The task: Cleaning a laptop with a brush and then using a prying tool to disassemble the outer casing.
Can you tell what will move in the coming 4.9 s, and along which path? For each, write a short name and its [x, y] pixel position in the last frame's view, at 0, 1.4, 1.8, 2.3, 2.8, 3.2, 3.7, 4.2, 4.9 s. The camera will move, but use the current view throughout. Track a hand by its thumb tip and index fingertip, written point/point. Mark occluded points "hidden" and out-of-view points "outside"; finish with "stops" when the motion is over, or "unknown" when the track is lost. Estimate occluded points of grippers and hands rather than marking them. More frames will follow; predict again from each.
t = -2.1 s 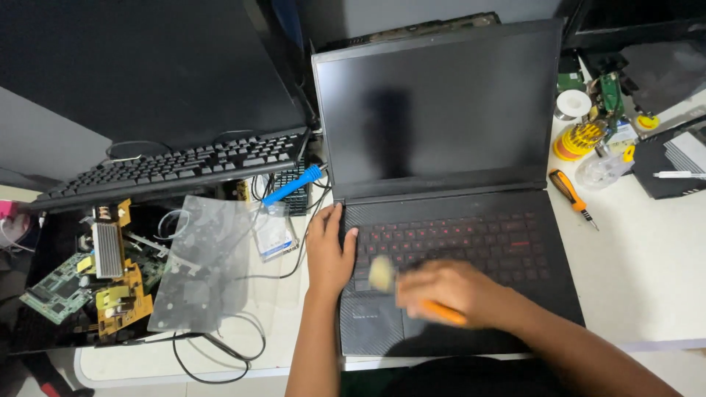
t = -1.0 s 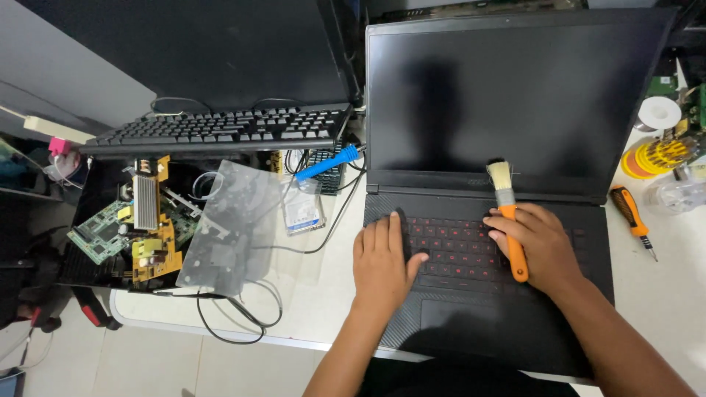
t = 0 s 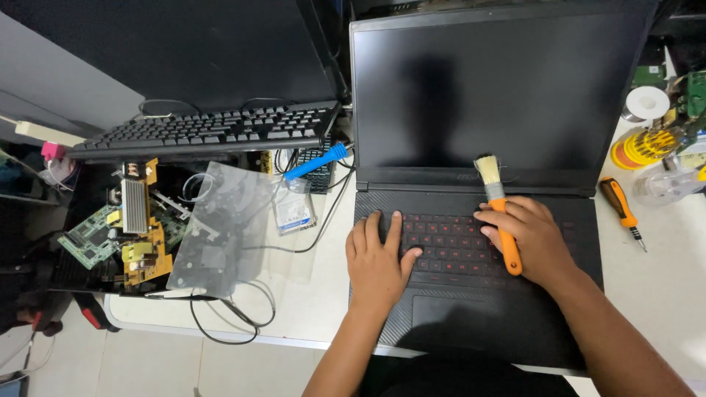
orange-handled paintbrush: [500, 214] [501, 213] [501, 213] [503, 212] [511, 214] [574, 198] [554, 202] stops
left hand: [421, 249]/[396, 215] [426, 256]/[397, 221] [463, 266]/[422, 223] [442, 257]/[424, 222] [410, 252]/[395, 226] [446, 273]/[423, 228] [472, 260]/[449, 213] [475, 262]/[458, 214] [441, 250]/[413, 206]
right hand: [483, 228]/[478, 214] [484, 227]/[478, 214] [484, 227]/[478, 214] [486, 227]/[480, 213] [499, 220]/[489, 211] [558, 196]/[557, 191] [538, 200]/[535, 195] stops

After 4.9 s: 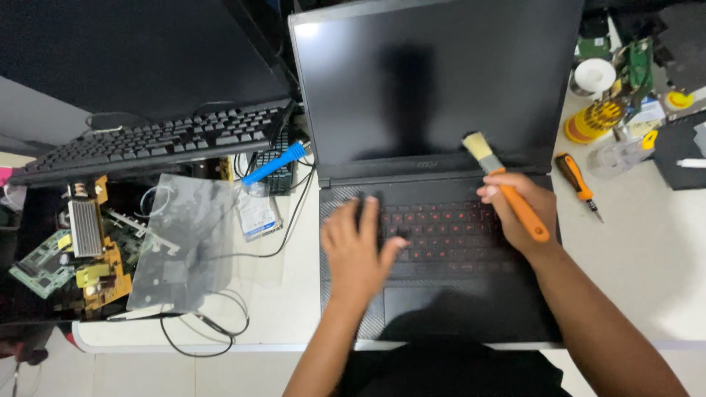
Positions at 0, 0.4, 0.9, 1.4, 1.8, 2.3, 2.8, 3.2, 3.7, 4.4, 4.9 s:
orange-handled paintbrush: [505, 186] [477, 191] [528, 168] [528, 169] [525, 170] [526, 169] [524, 168] [526, 169] [527, 167] [513, 161] [514, 144]
black laptop with red keys: [437, 182] [437, 182] [437, 182] [437, 182] [437, 182] [437, 182] [437, 182] [437, 182] [437, 182] [435, 174] [431, 156]
left hand: [405, 242]/[373, 201] [433, 321]/[437, 297] [437, 342]/[436, 310] [442, 323]/[432, 283] [443, 323]/[434, 274] [395, 279]/[363, 232] [432, 322]/[417, 291] [435, 317]/[412, 286] [435, 312]/[407, 294] [431, 284]/[408, 234] [430, 279]/[417, 261]
right hand: [490, 187]/[487, 179] [486, 203]/[460, 193] [527, 178]/[512, 173] [510, 173]/[514, 170] [510, 175]/[512, 174] [516, 176]/[511, 171] [512, 175]/[512, 170] [515, 176]/[511, 171] [515, 174]/[513, 171] [505, 171]/[497, 165] [504, 147]/[500, 145]

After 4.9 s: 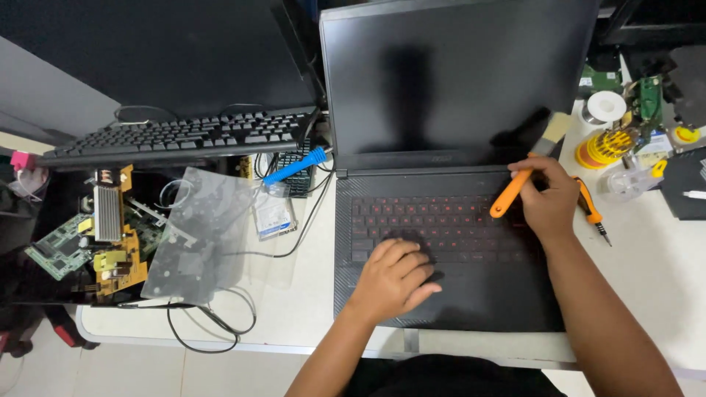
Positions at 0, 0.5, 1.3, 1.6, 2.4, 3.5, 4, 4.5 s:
orange-handled paintbrush: [529, 165] [503, 176] [515, 184] [528, 181] stops
left hand: [443, 289]/[429, 271] [445, 289]/[427, 268] [435, 289]/[418, 250] [410, 261]/[379, 237] [473, 296]/[445, 260] [472, 306]/[453, 259] [441, 284]/[401, 245] [459, 298]/[428, 257]
right hand: [520, 167]/[516, 166] [512, 179]/[490, 174] [521, 177]/[539, 144] [536, 175]/[552, 144] [537, 176]/[551, 144] [533, 176]/[538, 150] stops

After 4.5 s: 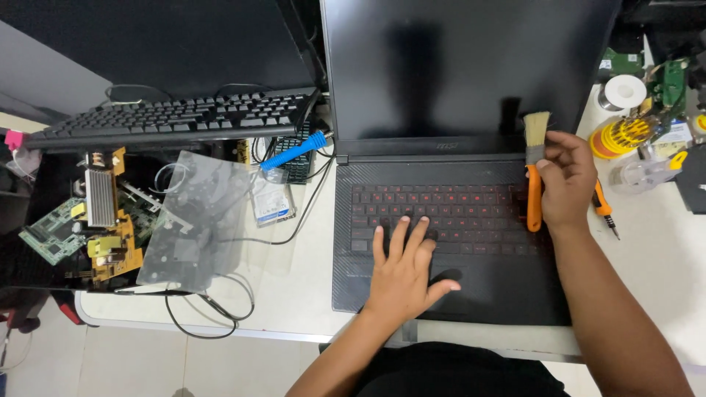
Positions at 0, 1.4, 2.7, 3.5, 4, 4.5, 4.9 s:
left hand: [462, 288]/[431, 246] [474, 289]/[444, 247] [406, 224]/[372, 190] [402, 231]/[373, 191] [486, 291]/[477, 235] [495, 279]/[480, 219] [453, 272]/[425, 219]

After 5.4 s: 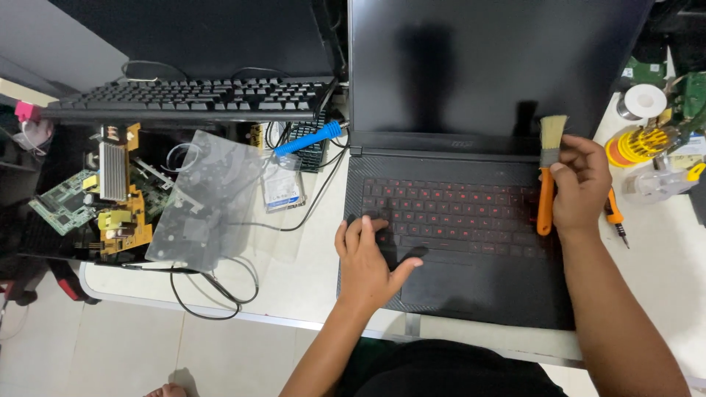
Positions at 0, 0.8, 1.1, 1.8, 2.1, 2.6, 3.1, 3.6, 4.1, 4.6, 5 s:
orange-handled paintbrush: [548, 174] [549, 174] [457, 198] [355, 157] [353, 155] stops
left hand: [422, 262]/[368, 216] [410, 240]/[363, 191] [445, 221]/[439, 181] [372, 168]/[372, 163] [365, 170]/[367, 156] [365, 167]/[363, 152] stops
right hand: [557, 167]/[563, 139] [558, 170]/[566, 144] [458, 196]/[473, 188] [479, 239]/[492, 206] [514, 247]/[504, 211] [463, 267]/[474, 221] [378, 265]/[388, 216] [475, 284]/[466, 237] [462, 259]/[463, 208] [473, 286]/[454, 250] [454, 299]/[439, 242]

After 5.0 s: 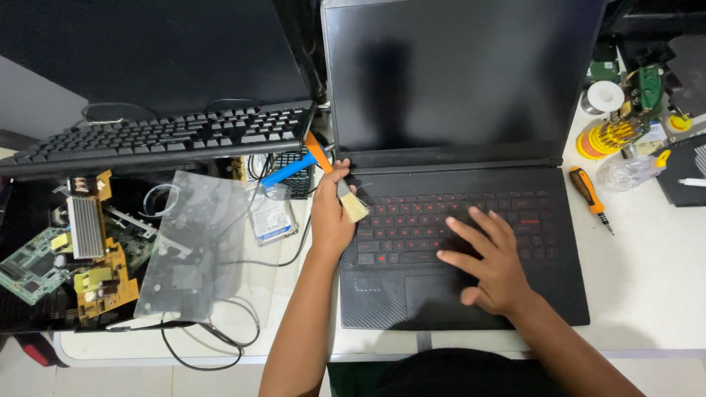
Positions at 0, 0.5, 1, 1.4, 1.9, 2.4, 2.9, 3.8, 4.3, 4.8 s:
right hand: [464, 313]/[438, 256] [441, 275]/[440, 225] [404, 280]/[405, 233] [468, 243]/[481, 206] [459, 254]/[467, 219] [463, 254]/[472, 215] [539, 243]/[519, 196] [610, 213]/[611, 212] [561, 224]/[538, 219] [492, 267]/[492, 246]

